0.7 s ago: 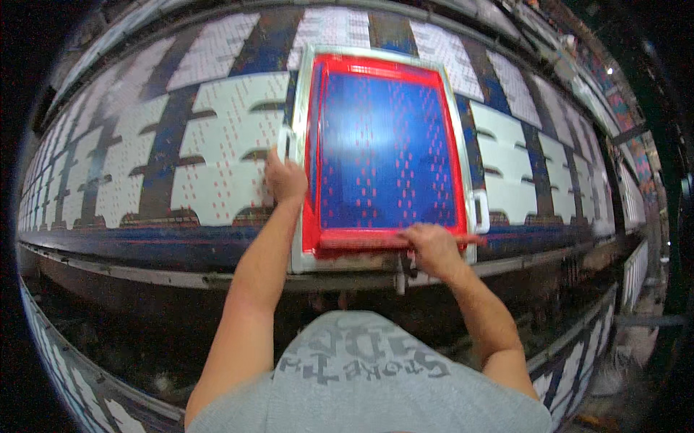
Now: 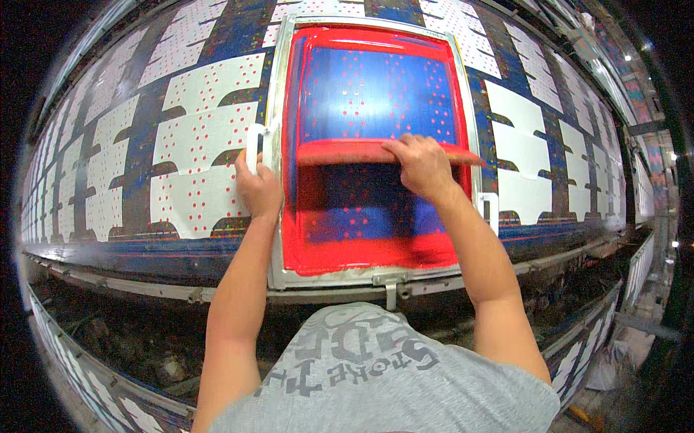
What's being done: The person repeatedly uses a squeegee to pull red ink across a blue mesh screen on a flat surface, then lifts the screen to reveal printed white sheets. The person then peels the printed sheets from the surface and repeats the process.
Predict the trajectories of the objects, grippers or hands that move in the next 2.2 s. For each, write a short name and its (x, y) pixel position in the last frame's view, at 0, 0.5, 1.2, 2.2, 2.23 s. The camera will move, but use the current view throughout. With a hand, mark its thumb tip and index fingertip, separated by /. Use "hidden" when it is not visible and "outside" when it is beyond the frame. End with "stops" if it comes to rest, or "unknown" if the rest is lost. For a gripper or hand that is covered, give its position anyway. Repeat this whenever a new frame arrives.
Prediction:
metal-framed blue mesh printing screen: (374, 135) (371, 139) (375, 147) (381, 152) (387, 149)
red-stained wooden squeegee: (388, 154) (384, 47) (387, 50) (393, 255) (392, 254)
left hand: (258, 165)/(248, 149) (253, 173)/(240, 160) (251, 171)/(241, 158) (269, 145)/(251, 138) (269, 145)/(251, 139)
right hand: (404, 159)/(390, 146) (394, 52)/(384, 45) (394, 57)/(385, 48) (396, 257)/(391, 248) (391, 261)/(390, 251)

